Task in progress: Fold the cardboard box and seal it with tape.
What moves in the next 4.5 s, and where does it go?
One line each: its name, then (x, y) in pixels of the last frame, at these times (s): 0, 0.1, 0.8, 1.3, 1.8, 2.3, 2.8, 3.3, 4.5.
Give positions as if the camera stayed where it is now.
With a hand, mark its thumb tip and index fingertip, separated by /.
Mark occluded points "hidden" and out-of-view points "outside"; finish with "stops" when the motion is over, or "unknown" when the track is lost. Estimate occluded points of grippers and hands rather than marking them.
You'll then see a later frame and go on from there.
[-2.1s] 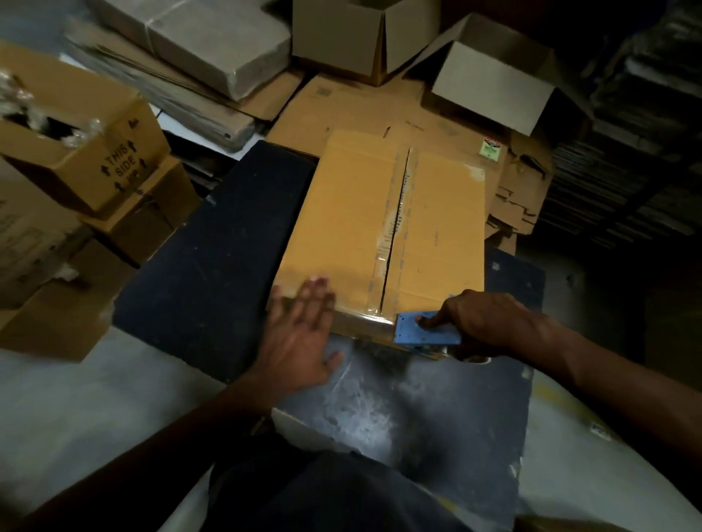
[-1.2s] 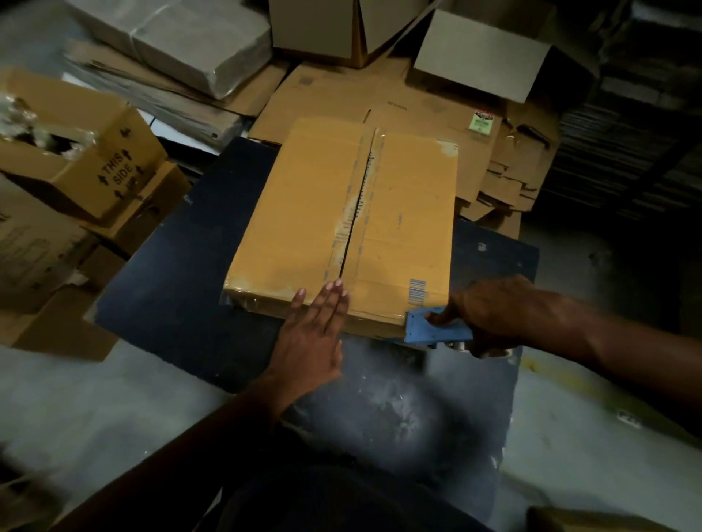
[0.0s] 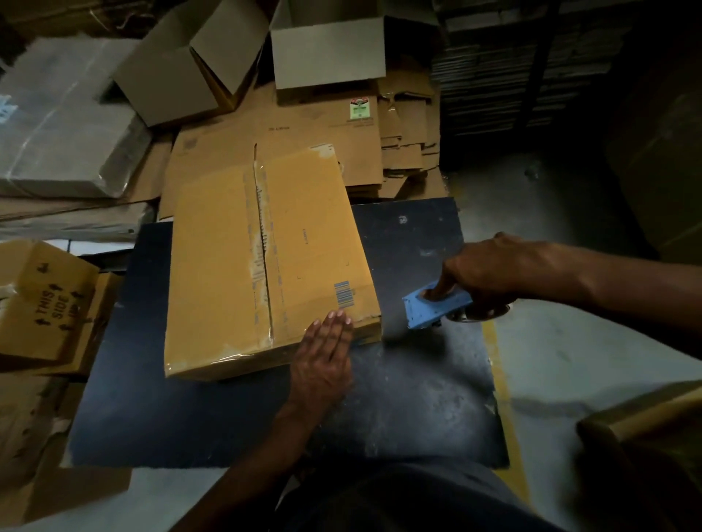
taped brown cardboard box: (267, 263) (267, 264) (287, 262) (309, 254) (313, 250) (302, 260) (274, 264) (271, 271) (267, 274)
blue tape dispenser: (450, 305) (455, 303) (469, 322) (455, 335) (450, 332) (442, 323) (456, 319) stops
left hand: (340, 346)/(344, 318) (339, 348)/(344, 318) (373, 341)/(358, 316) (385, 336)/(382, 313) (398, 346)/(384, 320) (382, 290)/(382, 290) (381, 293)/(386, 295) stops
right hand: (435, 300)/(441, 289) (441, 299)/(447, 286) (474, 314)/(469, 309) (473, 333)/(444, 322) (460, 321)/(437, 320) (443, 313)/(444, 300) (356, 353)/(385, 313) (325, 351)/(374, 331) (373, 324)/(384, 313)

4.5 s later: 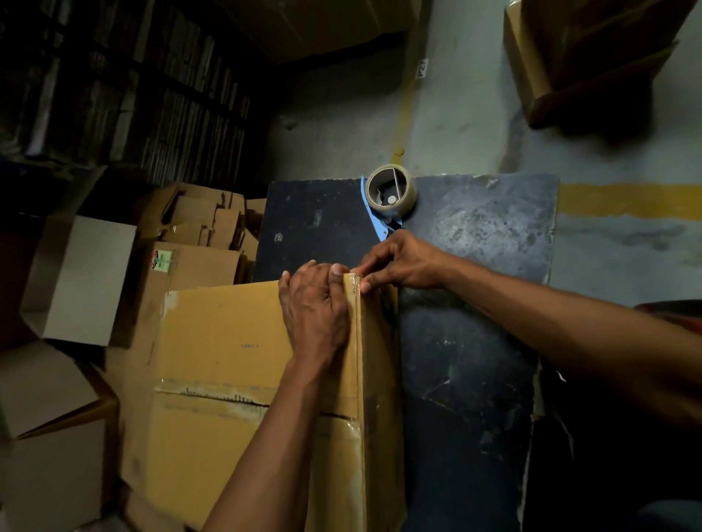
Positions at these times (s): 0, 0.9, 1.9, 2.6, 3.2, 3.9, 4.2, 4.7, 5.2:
taped brown cardboard box: (269, 406) (271, 411) (253, 434) (251, 426) (256, 437) (251, 440) (253, 445) (254, 450) (253, 441)
left hand: (333, 268)/(340, 273) (334, 268)/(339, 265) (355, 407)/(336, 363) (360, 391)/(334, 362) (295, 486)/(281, 462) outside/(320, 514) outside/(322, 515) outside/(319, 516) outside/(318, 510)
right hand: (365, 287)/(357, 273) (362, 304)/(353, 282) (343, 381)/(316, 336) (357, 357)/(312, 318) (354, 421)/(298, 361) (359, 503)/(301, 430) (370, 485)/(317, 447) (374, 528)/(316, 490) (390, 502)/(322, 499)

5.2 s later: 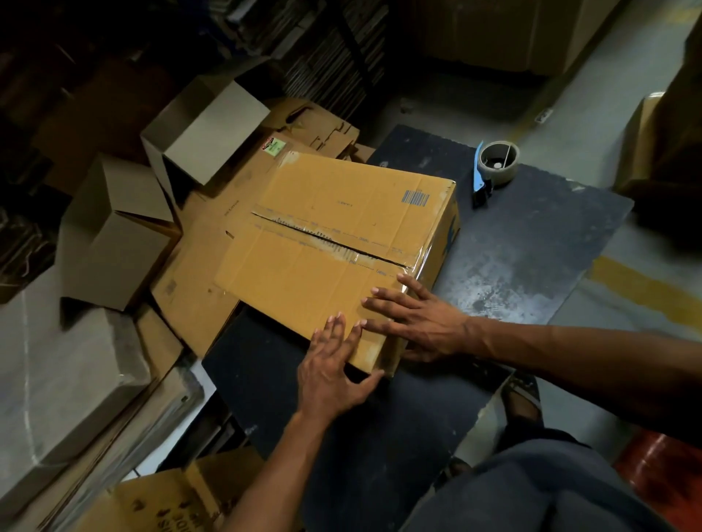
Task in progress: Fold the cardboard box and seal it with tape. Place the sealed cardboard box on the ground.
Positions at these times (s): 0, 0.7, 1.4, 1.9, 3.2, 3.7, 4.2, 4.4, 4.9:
taped brown cardboard box: (338, 252) (342, 249) (334, 254) (333, 251) (340, 208) outside outside outside (568, 134)
left hand: (380, 372)/(356, 319) (380, 357)/(352, 320) (375, 353)/(358, 321) (392, 333)/(387, 295) (267, 262)/(270, 275) outside/(454, 16) outside outside/(547, 15) (528, 135)/(517, 152)
right hand: (400, 348)/(365, 310) (380, 359)/(367, 305) (389, 326)/(379, 283) (410, 280)/(393, 259) (375, 130)/(384, 130) outside outside outside (602, 94)/(602, 110)

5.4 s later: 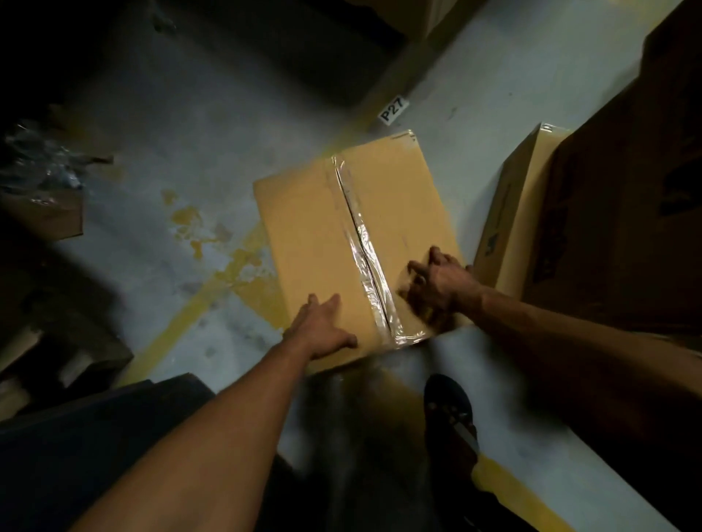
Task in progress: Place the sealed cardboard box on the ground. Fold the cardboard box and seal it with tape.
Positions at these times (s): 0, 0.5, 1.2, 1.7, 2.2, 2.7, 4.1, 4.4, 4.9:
taped brown cardboard box: (360, 250) (339, 284) stops
left hand: (362, 344)/(334, 296) (313, 358)/(286, 316) unknown
right hand: (399, 283)/(413, 264) (385, 318)/(400, 292) unknown

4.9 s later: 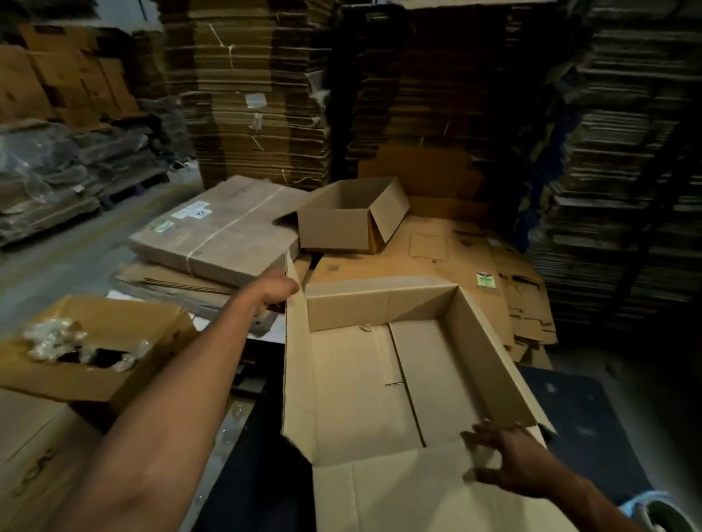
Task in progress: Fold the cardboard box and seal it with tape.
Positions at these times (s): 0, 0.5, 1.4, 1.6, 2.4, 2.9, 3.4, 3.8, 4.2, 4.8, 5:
brown cardboard box with pale inner flaps: (395, 378) (423, 407) (431, 417) (424, 412) (440, 407) (450, 468) (425, 455) (416, 449) (412, 434) (423, 429) (425, 427)
left hand: (296, 289)/(301, 284) (415, 391)/(378, 354) (427, 422)/(393, 393) (421, 421)/(388, 394) (460, 414)/(420, 449) (465, 503)/(457, 464) (426, 451)/(390, 401) (405, 443)/(371, 388) (414, 428)/(364, 396) (423, 435)/(373, 407) (418, 420)/(376, 383)
right hand: (465, 467)/(461, 430) (543, 438)/(544, 433) (529, 473)/(521, 410) outside/(504, 446) (548, 490)/(517, 453) (579, 522)/(560, 503) (536, 476)/(548, 439) outside (544, 384)/(539, 401) (520, 440)/(511, 400) (504, 482)/(506, 422)

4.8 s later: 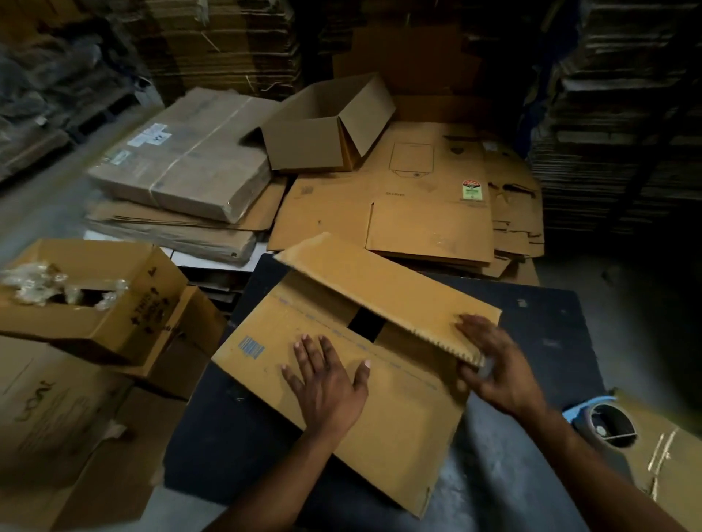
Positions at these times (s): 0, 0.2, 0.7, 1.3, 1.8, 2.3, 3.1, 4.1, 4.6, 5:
blue tape dispenser: (601, 423) (601, 423) (601, 423) (601, 423) (605, 433) (579, 357) (382, 361) (354, 365) (340, 366) (355, 369)
brown cardboard box with pale inner flaps: (360, 356) (361, 355) (368, 367) (378, 390) (399, 393) (438, 393) (417, 404) (409, 410) stops
left hand: (364, 361)/(318, 336) (358, 348)/(316, 314) (383, 378)/(353, 333) (441, 387)/(435, 347) (458, 393)/(438, 349) (518, 401)/(489, 352) (364, 402)/(339, 349) (323, 351)/(330, 358) (311, 353)/(317, 360) (282, 358)/(288, 368)
right hand: (457, 364)/(457, 324) (436, 402)/(451, 344) (466, 388)/(454, 352) (519, 381)/(500, 354) (601, 422)/(577, 401) (583, 364)/(583, 335) (386, 378)/(389, 331) (372, 378)/(362, 332) (359, 376)/(345, 329) (378, 378)/(356, 326)

